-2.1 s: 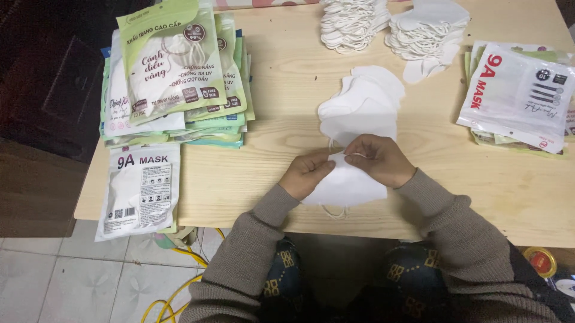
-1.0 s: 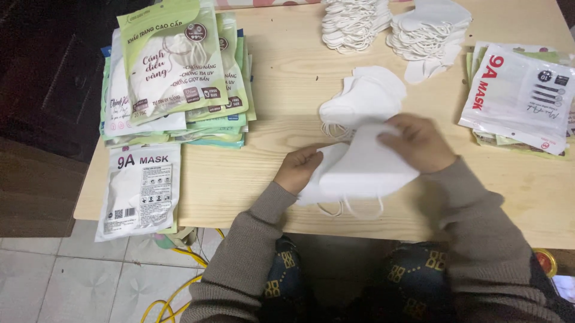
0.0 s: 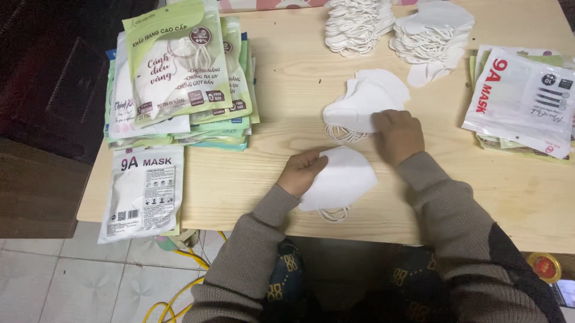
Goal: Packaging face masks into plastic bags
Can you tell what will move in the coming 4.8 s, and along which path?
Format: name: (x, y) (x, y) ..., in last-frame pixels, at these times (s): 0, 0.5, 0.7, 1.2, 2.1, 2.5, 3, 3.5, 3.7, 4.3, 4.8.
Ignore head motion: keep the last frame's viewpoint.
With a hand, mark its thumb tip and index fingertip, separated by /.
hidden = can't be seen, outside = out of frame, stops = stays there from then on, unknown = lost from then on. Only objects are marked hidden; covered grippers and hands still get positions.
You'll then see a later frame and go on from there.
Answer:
white face mask: (359, 111) (361, 129) (360, 130) (360, 129) (370, 120) (357, 177) (341, 183) hidden hidden hidden hidden
white face mask: hidden hidden hidden hidden hidden (362, 126) (362, 126) (360, 130) (359, 130) (392, 100) (346, 172)
left hand: (324, 158)/(327, 164) (330, 158)/(336, 162) (331, 160)/(335, 164) (331, 163)/(334, 165) (333, 158)/(338, 160) (324, 155)/(330, 157) (327, 158)/(331, 158) (327, 156)/(332, 157) (326, 156)/(332, 156) (326, 156)/(331, 154) (324, 151)/(332, 150)
right hand: (378, 132)/(374, 119) (378, 134)/(378, 125) (378, 133)/(389, 110) (380, 132)/(392, 112) (402, 102)/(403, 99) (364, 150)/(361, 141) (346, 158)/(345, 153) (377, 138)/(389, 115) (377, 140)/(392, 113) (401, 109)/(420, 102) (349, 162)/(344, 150)

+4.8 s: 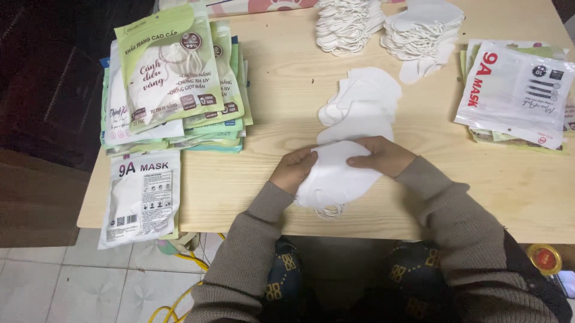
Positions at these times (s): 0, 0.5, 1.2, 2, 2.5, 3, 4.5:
white face mask: (358, 126) (358, 126) (354, 129) (338, 172) hidden hidden hidden
white face mask: hidden hidden hidden (357, 123) (355, 123) (364, 111) hidden
right hand: (343, 161)/(338, 149) (337, 163)/(338, 156) (370, 134)/(377, 126) (343, 159)/(342, 152) (372, 129)/(382, 114) (400, 103)/(399, 102) (383, 121)/(388, 112)

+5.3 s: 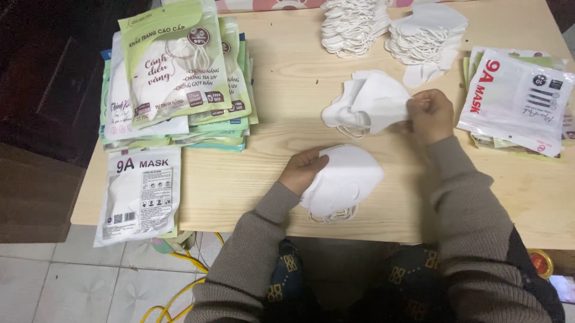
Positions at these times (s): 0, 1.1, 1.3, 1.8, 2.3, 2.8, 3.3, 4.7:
white face mask: (381, 102) (363, 105) (384, 97) (350, 173) hidden hidden hidden hidden
white face mask: hidden hidden hidden (362, 105) (362, 105) (361, 107) (361, 120) hidden
right hand: (412, 102)/(414, 99) (388, 101)/(395, 97) (417, 87)/(422, 82) (361, 152)/(362, 147) (376, 122)/(381, 112) (378, 115)/(395, 99) (387, 123)/(396, 119) (388, 126)/(399, 114)

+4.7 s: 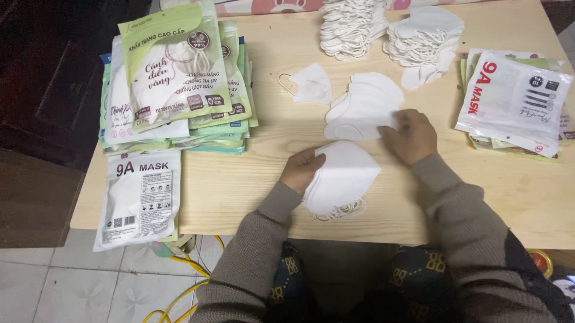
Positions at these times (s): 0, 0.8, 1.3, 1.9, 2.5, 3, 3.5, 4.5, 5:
stack of white face masks: (341, 177) (338, 184) (338, 175) (336, 172) (335, 159) (331, 172) (332, 161) (337, 154) (319, 172)
white face mask: (362, 117) (364, 141) (341, 171) hidden hidden hidden hidden hidden hidden
left hand: (327, 151)/(332, 155) (325, 153)/(329, 150) (319, 150)/(325, 150) (323, 147)/(322, 143) (342, 147)/(345, 137) (345, 150)/(347, 151) (318, 154)/(315, 141) (310, 134)/(299, 122) (299, 128)/(304, 136)
right hand: (387, 126)/(398, 114) (400, 123)/(401, 121) (367, 158)/(368, 153) (353, 169)/(345, 147) (343, 159)/(345, 134) (349, 156)/(346, 147) (378, 151)/(373, 123) (343, 161)/(350, 144) (342, 181)/(337, 160)

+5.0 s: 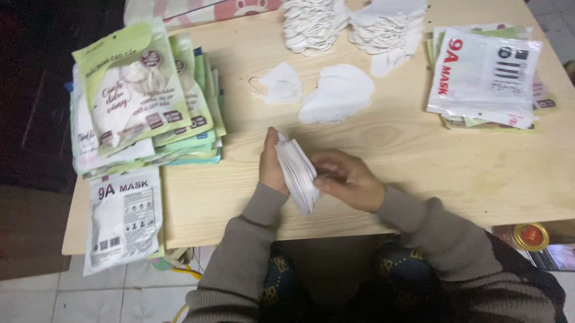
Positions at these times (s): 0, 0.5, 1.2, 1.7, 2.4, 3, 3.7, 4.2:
left hand: (273, 131)/(283, 137) (284, 133)/(300, 141) (285, 133)/(302, 139) (286, 132)/(299, 141) stops
right hand: (317, 180)/(310, 159) (321, 166)/(309, 153) (314, 173)/(301, 168) (310, 185)/(303, 169) (307, 182)/(299, 164) (306, 185)/(300, 160) (308, 178)/(299, 161) (313, 175)/(305, 153)

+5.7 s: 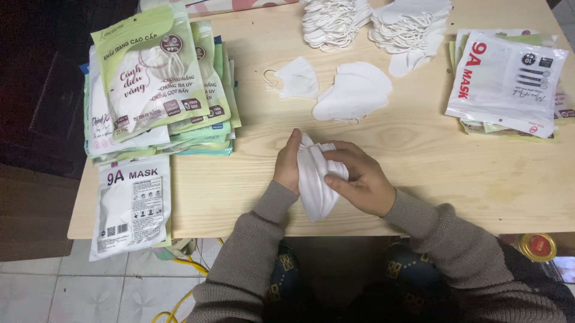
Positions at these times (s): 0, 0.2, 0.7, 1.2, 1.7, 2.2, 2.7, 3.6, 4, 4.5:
stack of white face masks: (318, 178) (319, 178) (332, 136) (328, 132) (308, 125) (297, 121) (265, 116) (354, 148) (408, 99) (415, 99)
white 9A MASK plastic bag: (506, 83) (506, 83) (506, 83) (506, 83) (506, 83) (522, 81) (363, 180) (356, 183) (356, 183) (343, 176)
left hand: (297, 133)/(306, 139) (302, 131)/(309, 138) (311, 137)/(318, 146) (325, 159)/(322, 146) (318, 149)/(307, 140) (313, 149)/(301, 139) (293, 143)/(275, 133) (351, 181)/(350, 169) (365, 191)/(364, 171) (307, 176)/(286, 158)
right hand: (327, 179)/(323, 155) (330, 177)/(330, 141) (357, 140)/(359, 121) (346, 154)/(351, 126) (436, 104)/(434, 88) (469, 112)/(469, 109) (345, 125)/(347, 103) (351, 165)/(346, 131) (397, 97)/(412, 83) (406, 98)/(419, 89)

